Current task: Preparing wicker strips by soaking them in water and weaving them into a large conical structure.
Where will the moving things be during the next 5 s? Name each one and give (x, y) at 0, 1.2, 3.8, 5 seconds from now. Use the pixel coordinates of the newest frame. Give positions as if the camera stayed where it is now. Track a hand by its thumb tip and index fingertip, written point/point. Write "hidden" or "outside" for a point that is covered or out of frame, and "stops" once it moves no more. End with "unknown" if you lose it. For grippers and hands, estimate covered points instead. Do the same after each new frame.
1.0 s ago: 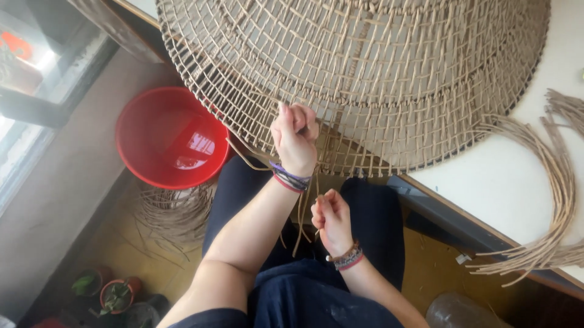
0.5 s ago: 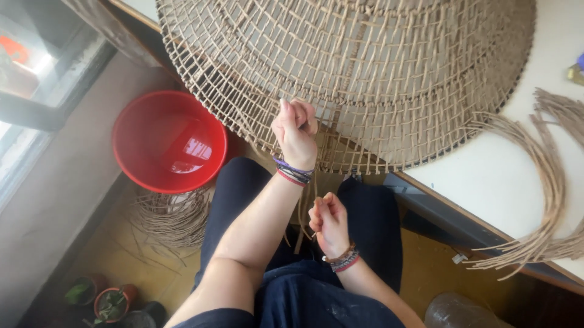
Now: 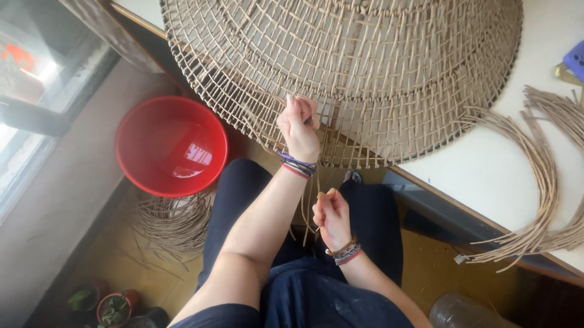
large conical wicker structure: (347, 62) (341, 59) (357, 71) (357, 71)
knotted wicker tie strip: (318, 173) (296, 172) (274, 169) (274, 169)
left hand: (286, 96)/(302, 124) (274, 180)/(272, 207) (404, 244)/(419, 225) (306, 183)/(317, 193)
right hand: (320, 193)/(327, 200) (314, 164)/(302, 141) unknown

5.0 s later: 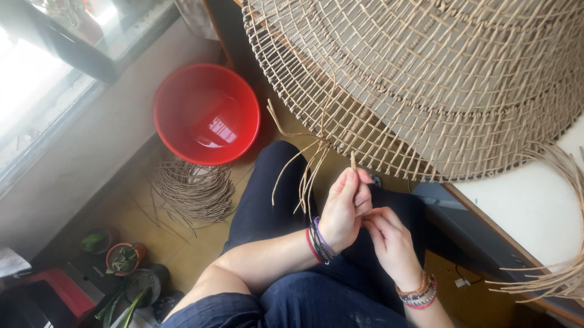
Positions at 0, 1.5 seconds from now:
single long wicker strip: (356, 193) (356, 147)
left hand: (354, 171)/(364, 184) (339, 148)/(333, 146)
right hand: (369, 221)/(362, 218) (378, 154)/(378, 149)

